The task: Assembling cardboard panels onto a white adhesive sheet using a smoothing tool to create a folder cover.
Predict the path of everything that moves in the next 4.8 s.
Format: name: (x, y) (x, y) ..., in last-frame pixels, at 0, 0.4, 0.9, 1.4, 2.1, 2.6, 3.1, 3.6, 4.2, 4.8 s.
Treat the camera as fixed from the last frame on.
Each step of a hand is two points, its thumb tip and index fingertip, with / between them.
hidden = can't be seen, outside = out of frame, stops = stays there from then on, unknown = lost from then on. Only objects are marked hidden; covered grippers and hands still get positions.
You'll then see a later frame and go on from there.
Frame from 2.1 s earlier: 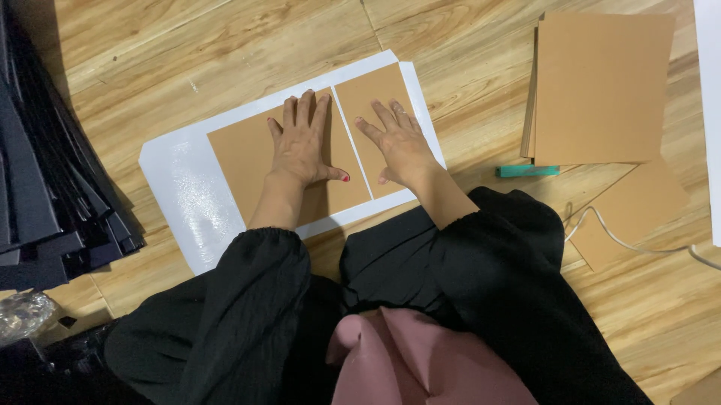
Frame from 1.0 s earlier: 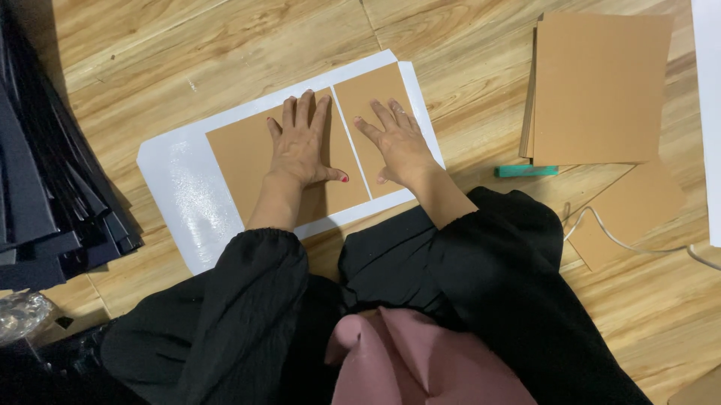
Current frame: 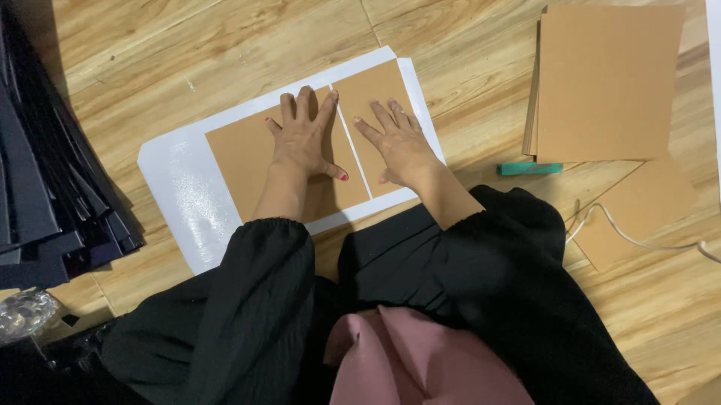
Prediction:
left hand: (342, 183)/(333, 95) (342, 183)/(332, 94) (342, 181)/(329, 88) (347, 180)/(327, 80) (344, 179)/(329, 84) (343, 180)/(331, 85) (344, 180)/(331, 84) (343, 181)/(329, 84) (345, 177)/(323, 104) (347, 162)/(321, 110)
right hand: (382, 182)/(359, 122) (383, 183)/(359, 124) (383, 183)/(360, 125) (430, 175)/(425, 119) (430, 181)/(422, 125) (431, 180)/(422, 125) (431, 181)/(422, 124) (452, 154)/(444, 120) (344, 134)/(364, 77) (339, 143)/(347, 90)

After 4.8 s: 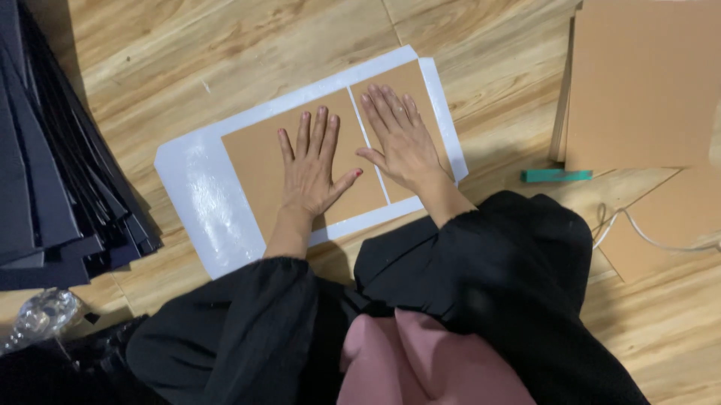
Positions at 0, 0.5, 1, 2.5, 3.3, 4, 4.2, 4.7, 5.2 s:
white adhesive sheet with cardboard panels: (310, 160) (310, 160) (365, 124) (348, 119) stops
narrow brown cardboard panel: (665, 223) (665, 223) (665, 224) (301, 189) (252, 216) (285, 140) (275, 143) (259, 156) (258, 156)
left hand: (361, 170)/(336, 117) (348, 170)/(316, 125) (296, 166)/(257, 132) (283, 195)/(275, 172) (248, 173)/(270, 144) (210, 158)/(190, 145) (191, 171)/(180, 155) (239, 185)/(210, 154) (257, 195)/(221, 146)
right hand: (353, 151)/(363, 97) (416, 90)/(452, 41) (630, 213)/(702, 248) (317, 145)/(281, 164) (269, 179)/(269, 174) (317, 149)/(328, 138) (297, 142)/(306, 121) (286, 161)/(296, 139) (290, 165)/(286, 127)

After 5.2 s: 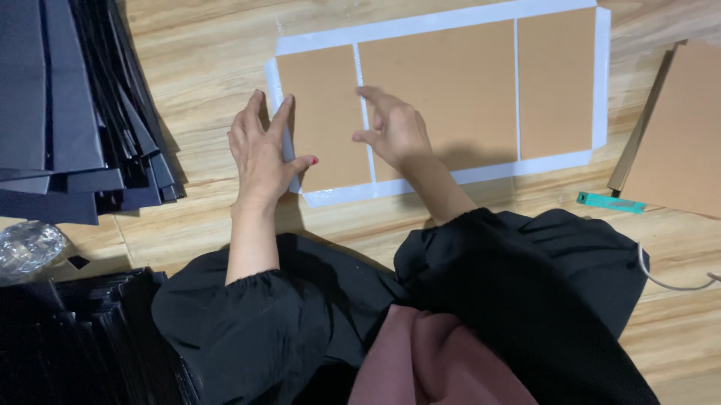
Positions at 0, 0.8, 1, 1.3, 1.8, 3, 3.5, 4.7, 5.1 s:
right hand: (356, 136)/(362, 94) (358, 157)/(356, 88) (359, 157)/(357, 88) (358, 154)/(356, 88) (358, 154)/(355, 88) (357, 155)/(355, 89) (357, 155)/(355, 88) (470, 117)/(480, 84) (483, 145)/(506, 109)

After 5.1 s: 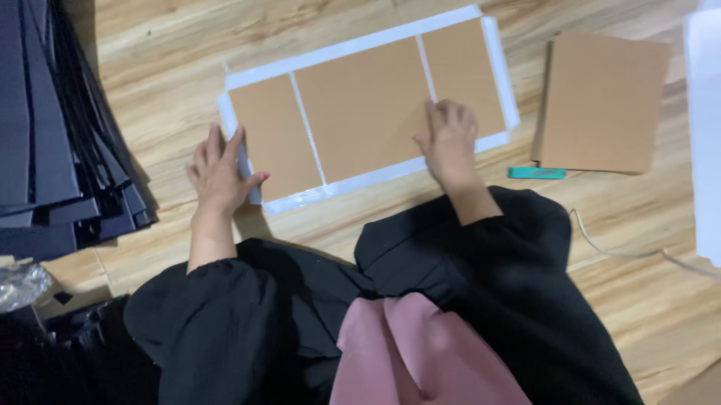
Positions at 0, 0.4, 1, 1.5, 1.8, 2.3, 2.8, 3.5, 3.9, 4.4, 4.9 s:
white adhesive sheet with cardboard panels: (366, 109) (374, 110) (382, 104) (391, 100) (395, 98) (380, 107) (381, 118) (315, 89) (313, 86) (314, 77) (316, 94)
narrow brown cardboard panel: (276, 136) (286, 140) (296, 133) (307, 116) (307, 113) (292, 130) (293, 139) (251, 4) (251, 6) outside outside
left hand: (266, 177)/(241, 128) (310, 186)/(294, 140) (376, 170)/(367, 132) (360, 103)/(320, 34) (394, 112)/(361, 37) (318, 174)/(278, 152) (371, 231)/(378, 224) (276, 198)/(260, 194) (345, 171)/(326, 128) (339, 181)/(318, 139) (344, 206)/(350, 190)
right hand: (417, 139)/(428, 105) (411, 162)/(426, 135) (408, 152)/(422, 125) (476, 113)/(500, 114) (519, 91)/(534, 93) (486, 91)/(513, 89) (494, 109)/(513, 100) (366, 199)/(382, 193) (421, 143)/(445, 129) (389, 168)/(401, 155) (387, 181)/(400, 165)

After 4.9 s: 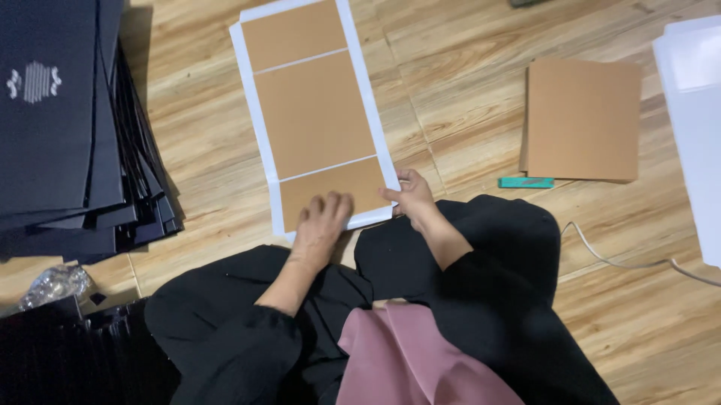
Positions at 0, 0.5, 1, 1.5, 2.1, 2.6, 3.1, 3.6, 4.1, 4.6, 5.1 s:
teal smoothing tool: (526, 182) (526, 182) (526, 182) (526, 182) (541, 179) (403, 147) (373, 202) (360, 84) (348, 102) (347, 48) (341, 18)
left hand: (340, 211)/(345, 196) (331, 241)/(335, 218) (341, 87)/(378, 79) (321, 101)/(349, 74) (364, 161)/(370, 134) (352, 154)/(365, 136) (351, 152)/(362, 137) (350, 154)/(362, 138) (351, 154)/(362, 137) (350, 160)/(363, 134) (350, 162)/(363, 134)
right hand: (379, 189)/(393, 177) (368, 195)/(385, 166) (368, 175)/(370, 125) (366, 177)/(362, 138) (488, 170)/(485, 158) (398, 149)/(399, 139) (378, 203)/(380, 197) (354, 89)/(359, 78) (342, 101)/(351, 93) (344, 49)/(350, 42) (336, 25)/(341, 12)

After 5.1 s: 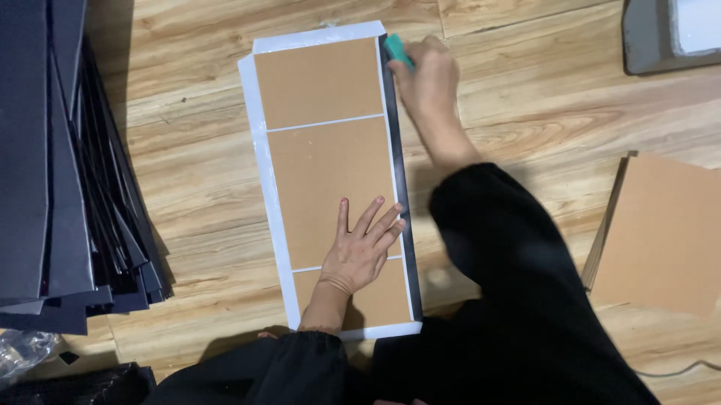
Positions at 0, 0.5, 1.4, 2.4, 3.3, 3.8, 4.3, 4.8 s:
white adhesive sheet with cardboard panels: (337, 191) (337, 190) (333, 192) (336, 190) (336, 193) (337, 197) (341, 204) (378, 264)
narrow brown cardboard panel: (319, 83) (320, 82) (316, 85) (318, 84) (322, 91) (322, 106) (330, 114) (352, 141)
teal smoothing tool: (398, 53) (399, 59) (386, 109) (389, 45) (399, 219) (412, 291) (514, 268) (579, 263)
left hand: (382, 248)/(404, 221) (382, 245)/(403, 221) (386, 248)/(405, 224) (382, 247)/(404, 221) (374, 237)/(388, 204) (380, 247)/(392, 210) (367, 282)/(421, 252) (406, 334)/(406, 297)
right hand: (389, 65)/(400, 50) (394, 67)/(402, 58) (383, 115)/(399, 107) (384, 55)/(388, 43) (394, 225)/(403, 214) (410, 301)/(421, 291) (502, 267)/(540, 251) (529, 255)/(545, 240)

